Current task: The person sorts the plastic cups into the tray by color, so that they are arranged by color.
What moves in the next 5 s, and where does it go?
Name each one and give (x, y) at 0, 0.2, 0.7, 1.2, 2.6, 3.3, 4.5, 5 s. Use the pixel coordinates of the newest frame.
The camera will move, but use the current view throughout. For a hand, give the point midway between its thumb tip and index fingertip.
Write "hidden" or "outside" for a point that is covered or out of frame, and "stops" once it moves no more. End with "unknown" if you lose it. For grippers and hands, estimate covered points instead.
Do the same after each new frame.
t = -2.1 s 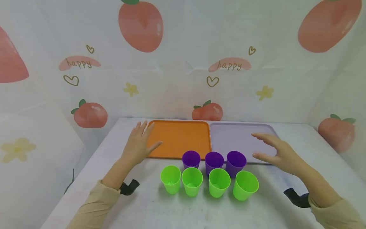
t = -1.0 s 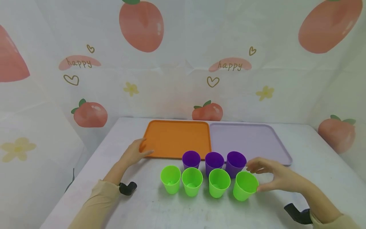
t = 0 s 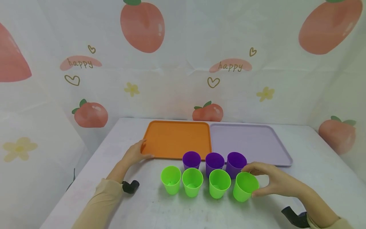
green plastic cup: (246, 187) (246, 186) (247, 183) (249, 176) (239, 152) (225, 139) (194, 133) (184, 135)
right hand: (247, 184) (246, 184) (248, 181) (251, 174) (239, 151) (224, 138) (192, 131) (181, 133)

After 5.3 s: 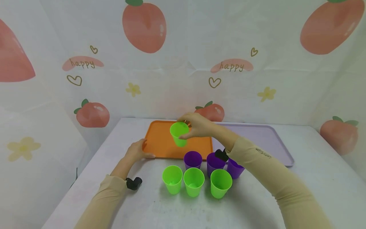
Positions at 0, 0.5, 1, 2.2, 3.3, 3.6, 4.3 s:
green plastic cup: (180, 134) (173, 134) (167, 137) (159, 143) stops
right hand: (177, 132) (169, 131) (162, 134) (154, 139) (159, 129) (170, 124) (199, 140)

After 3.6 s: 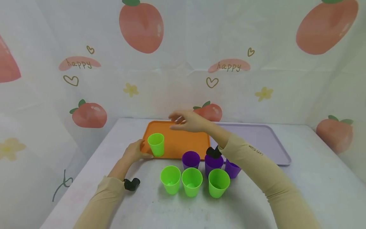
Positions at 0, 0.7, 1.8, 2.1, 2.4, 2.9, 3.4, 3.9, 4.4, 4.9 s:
green plastic cup: (218, 183) (218, 183) (218, 183) (218, 183) (218, 183) (218, 183) (219, 183) (221, 181) (223, 176) (225, 171)
right hand: (168, 124) (196, 140) (221, 178) (221, 180) (219, 182) (219, 182) (220, 182) (222, 180) (224, 175) (224, 169)

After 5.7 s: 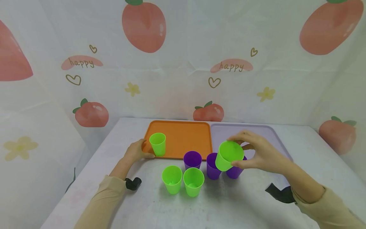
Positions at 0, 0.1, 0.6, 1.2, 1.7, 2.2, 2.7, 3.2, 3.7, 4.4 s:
green plastic cup: (229, 155) (229, 154) (224, 145) (217, 137) (207, 135) (198, 135) (190, 137) (184, 140) (179, 141) (176, 142)
right hand: (230, 154) (230, 152) (223, 143) (216, 134) (206, 132) (195, 132) (188, 133) (182, 135) (176, 137) (172, 137)

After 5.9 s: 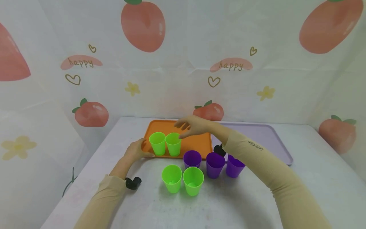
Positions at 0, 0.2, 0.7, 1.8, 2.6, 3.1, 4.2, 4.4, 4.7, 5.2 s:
green plastic cup: (193, 181) (193, 181) (193, 181) (193, 181) (193, 181) (193, 181) (196, 180) (198, 179) (200, 176) (204, 172)
right hand: (175, 133) (179, 131) (191, 137) (198, 175) (193, 181) (191, 182) (194, 179) (196, 177) (199, 175) (202, 172)

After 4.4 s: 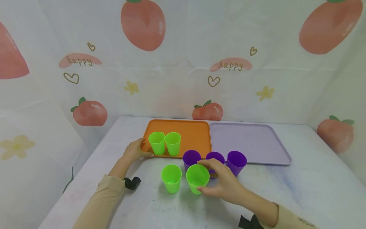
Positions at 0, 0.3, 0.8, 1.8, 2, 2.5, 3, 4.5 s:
green plastic cup: (197, 179) (200, 176) (204, 172) (211, 158) (212, 154) (211, 144) (209, 135) (197, 133)
right hand: (196, 177) (199, 175) (202, 172) (211, 157) (211, 153) (210, 142) (206, 132) (195, 129)

